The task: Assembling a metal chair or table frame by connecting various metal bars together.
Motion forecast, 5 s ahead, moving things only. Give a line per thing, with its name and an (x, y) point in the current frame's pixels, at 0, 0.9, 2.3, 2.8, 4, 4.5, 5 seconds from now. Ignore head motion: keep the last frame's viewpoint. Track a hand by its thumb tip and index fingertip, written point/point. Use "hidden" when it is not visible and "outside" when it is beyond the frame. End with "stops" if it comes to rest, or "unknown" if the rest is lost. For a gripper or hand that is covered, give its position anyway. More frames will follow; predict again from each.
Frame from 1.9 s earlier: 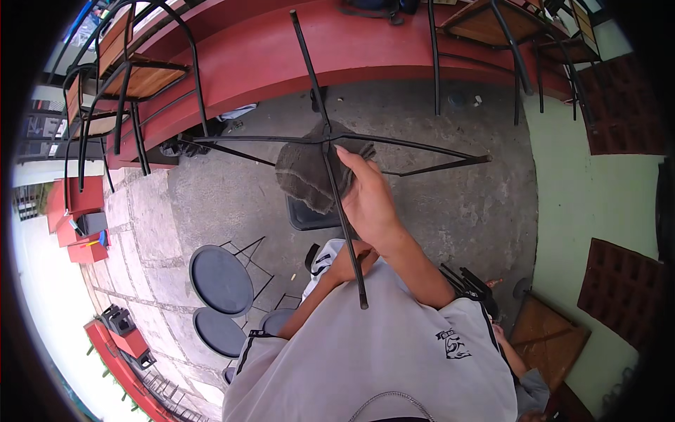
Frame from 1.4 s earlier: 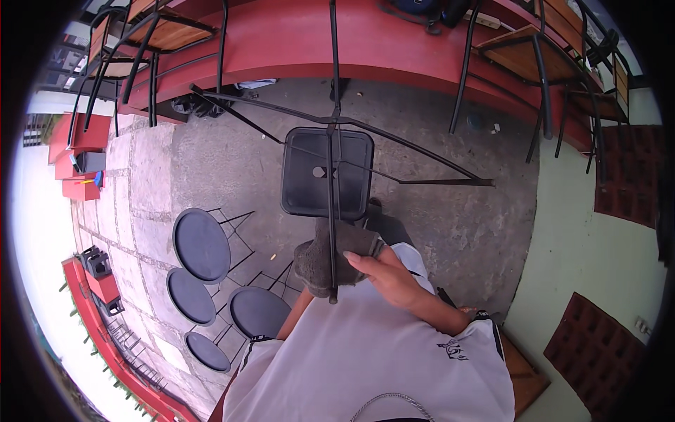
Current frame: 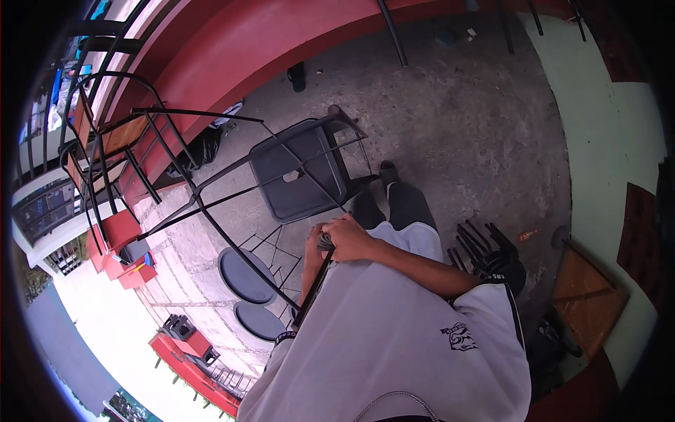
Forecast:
black metal table frame: (237, 190) (246, 165) (240, 157) (261, 124) (277, 157) (270, 130) (200, 177)
dark grey cloth: (325, 243) (355, 206) (357, 194) (468, 221) (174, 386) (118, 247) (121, 198)
left hand: (331, 234)/(329, 226) (188, 211)/(168, 198) (167, 203)/(158, 208) (121, 182)/(129, 194) (236, 189)/(262, 190) (237, 213)/(247, 196) (149, 195)/(141, 175)
right hand: (327, 255)/(328, 240) (362, 212)/(363, 205) (346, 208)/(356, 202) (453, 213)/(460, 212) (173, 350)/(147, 390) (109, 222)/(88, 240) (108, 178)/(105, 190)

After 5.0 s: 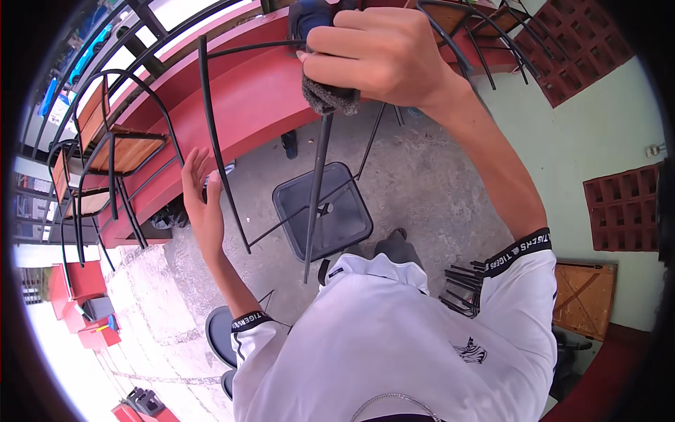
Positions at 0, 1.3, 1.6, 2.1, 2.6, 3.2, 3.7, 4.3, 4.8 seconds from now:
black metal table frame: (301, 158) (291, 182) (290, 172) (334, 192) (316, 171) (316, 171) (316, 171) (323, 173) (309, 170)
dark grey cloth: (329, 90) (354, 264) (366, 262) (398, 255) (389, 220) (380, 228) (384, 215) (374, 241) (332, 152)
left hand: (211, 176)/(201, 156) (205, 191)/(212, 205) (208, 201)/(198, 208) (363, 277)/(365, 265) (351, 237)/(352, 224) (356, 230)/(352, 205) (381, 230)/(387, 186) (363, 210)/(361, 213) (387, 276)/(392, 259)
right hand: (324, 69)/(335, 69) (348, 288)/(353, 291) (367, 284)/(358, 284) (418, 256)/(410, 228) (414, 212)/(401, 206) (396, 229)/(388, 220) (396, 208)/(381, 202) (376, 225)/(368, 228) (356, 167)/(327, 144)

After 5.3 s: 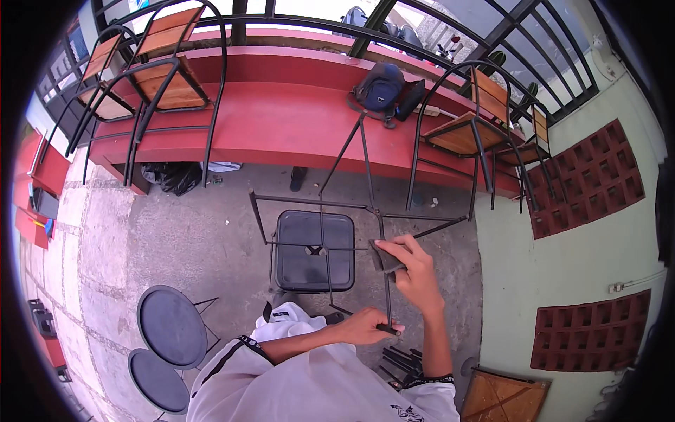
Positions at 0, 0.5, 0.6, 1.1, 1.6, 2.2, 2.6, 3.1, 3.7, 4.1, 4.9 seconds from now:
dark grey cloth: (386, 256) (388, 261) (391, 290) (395, 339) (429, 330) (374, 282) (389, 347) (374, 245) (383, 250) (375, 242) (377, 312)
left hand: (395, 335)/(400, 328) (399, 331)/(380, 335) (398, 330)/(382, 333) (375, 334)/(373, 333) (387, 329)/(369, 330) (381, 331)/(378, 329) (374, 338)/(377, 334) (386, 332)/(375, 333) (381, 334)/(370, 332) (377, 330)/(363, 331) (367, 340)/(365, 336)
right hand: (405, 269)/(382, 243) (399, 274)/(384, 245) (394, 299)/(384, 272) (389, 343)/(391, 329) (425, 329)/(427, 319) (383, 301)/(378, 275) (401, 357)/(387, 339) (379, 238)/(368, 231) (385, 241)/(380, 232) (378, 239)/(372, 229) (373, 322)/(371, 310)

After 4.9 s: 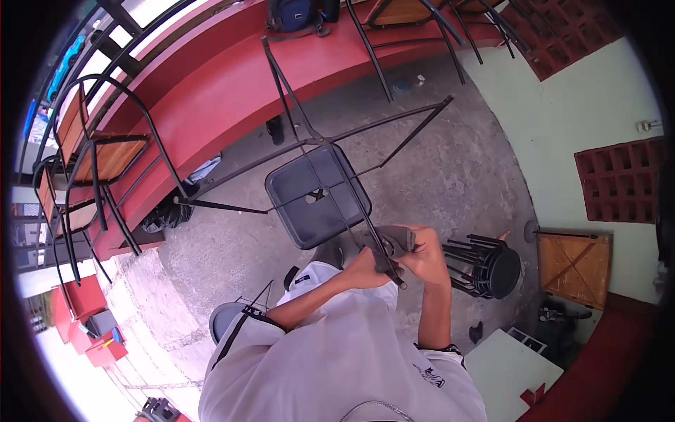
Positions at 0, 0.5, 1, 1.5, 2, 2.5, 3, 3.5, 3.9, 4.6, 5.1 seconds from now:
black metal table frame: (322, 153) (307, 157) (313, 145) (330, 178) (321, 140) (315, 141) (322, 161) (320, 166) (303, 189) (348, 189) (374, 164)
dark grey cloth: (390, 245) (423, 283) (406, 296) (382, 318) (417, 278) (370, 252) (348, 244) (349, 247) (338, 241) (392, 257) (371, 229)
left hand: (401, 271)/(396, 267) (390, 271)/(370, 267) (379, 254)/(376, 247) (317, 133)/(318, 114) (360, 85)/(337, 81) (346, 89)/(325, 90) (329, 89)/(320, 96) (331, 90)/(319, 94) (336, 91)/(326, 94) (358, 93)/(342, 93) (362, 87)/(347, 80)
right hand: (391, 257)/(380, 246) (416, 293)/(415, 277) (408, 298)/(407, 278) (388, 312)/(379, 306) (424, 267)/(410, 262) (364, 244)/(360, 248) (347, 240)/(347, 241) (349, 248)/(352, 244) (348, 245)/(339, 238) (399, 267)/(383, 254) (367, 226)/(363, 223)

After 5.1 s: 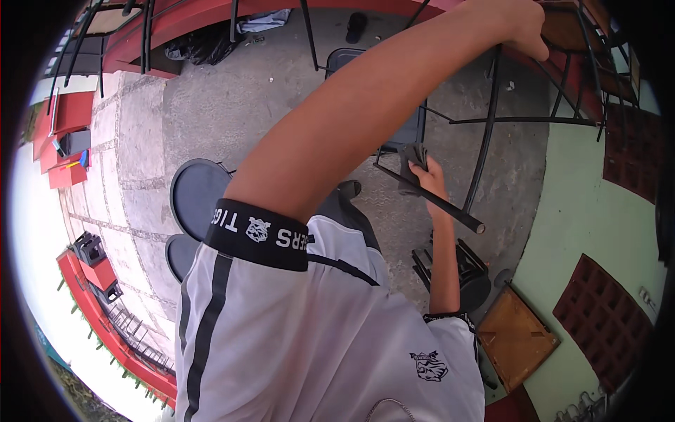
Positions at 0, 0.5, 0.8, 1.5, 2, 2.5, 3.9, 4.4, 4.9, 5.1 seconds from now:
black metal table frame: (485, 105) (492, 101) (475, 85) (468, 74) (468, 69) (462, 70) (457, 57) (471, 58) (475, 50) (475, 50)
dark grey cloth: (412, 167) (363, 175) (369, 166) (432, 207) (496, 344) (443, 235) (372, 162) (374, 173) (365, 209) (390, 161)
left hand: (533, 37)/(517, 22) (534, 42)/(518, 31) (533, 55)/(513, 48) (547, 91)/(524, 75) (526, 86)/(520, 81) (527, 83)/(513, 71) (513, 50)/(485, 27) (520, 51)/(500, 31) outside unknown
right hand: (411, 162)/(407, 156) (374, 174)/(373, 169) (375, 172)/(378, 163) (439, 224)/(458, 223) (490, 365)/(522, 356) (438, 228)/(462, 235) (393, 159)/(383, 163) (393, 173)/(387, 168) (374, 206)/(375, 202) (400, 155)/(403, 152)

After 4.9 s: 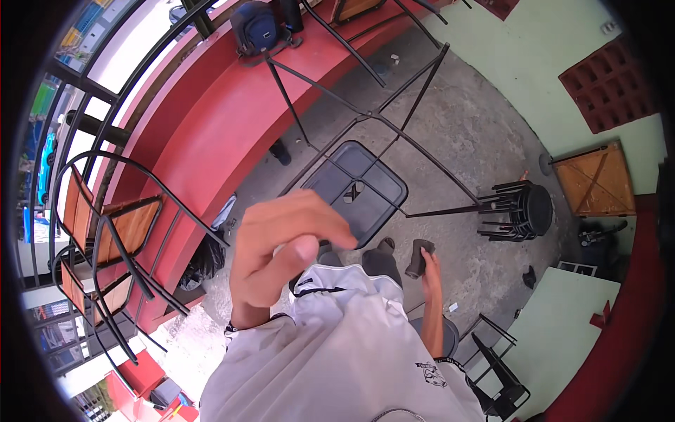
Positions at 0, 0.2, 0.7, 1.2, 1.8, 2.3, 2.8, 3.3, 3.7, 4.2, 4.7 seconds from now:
dark grey cloth: (420, 257) (403, 230) (386, 108) (396, 122) (395, 125) (385, 120) (313, 193) (303, 239) (335, 224) (391, 130) (393, 126)
left hand: (313, 245)/(346, 242) (268, 385)/(301, 403) unknown
right hand: (423, 250)/(420, 246) (404, 223)/(403, 217) (381, 114)/(385, 92) (392, 129)/(389, 108) (389, 128)/(397, 119) (376, 126)/(393, 125) (311, 207)/(315, 194) (297, 244)/(297, 229) (330, 216)/(332, 206) (384, 125)/(397, 122) (383, 132)/(395, 124)

